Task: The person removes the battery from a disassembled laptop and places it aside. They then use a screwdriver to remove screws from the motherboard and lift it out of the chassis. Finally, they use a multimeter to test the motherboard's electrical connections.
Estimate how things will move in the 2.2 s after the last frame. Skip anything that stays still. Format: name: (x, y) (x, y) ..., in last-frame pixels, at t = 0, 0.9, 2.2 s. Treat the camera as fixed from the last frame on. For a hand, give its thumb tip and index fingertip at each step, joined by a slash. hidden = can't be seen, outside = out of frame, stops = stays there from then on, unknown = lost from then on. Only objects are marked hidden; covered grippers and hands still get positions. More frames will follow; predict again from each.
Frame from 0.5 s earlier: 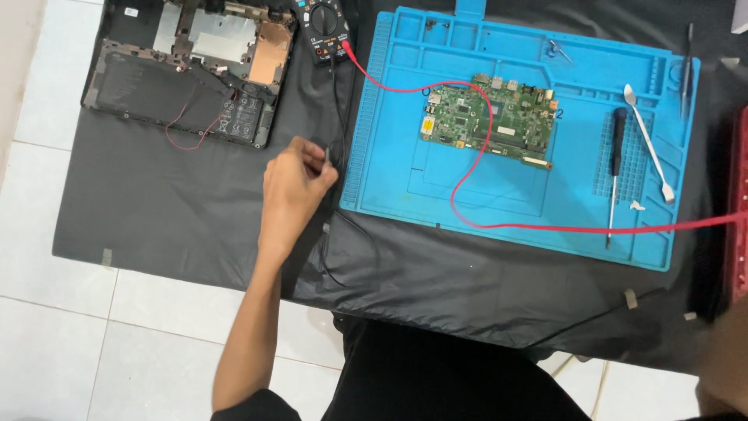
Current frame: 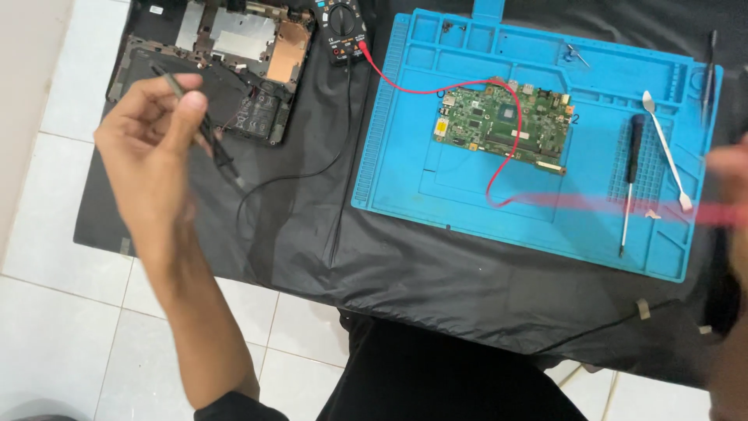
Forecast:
black multimeter probe: (196, 117) (199, 111) (474, 40)
red multimeter probe: hidden (562, 265) (582, 87)
left hand: (211, 100)/(202, 85) (171, 66)/(197, 66) (480, 45)/(486, 37)

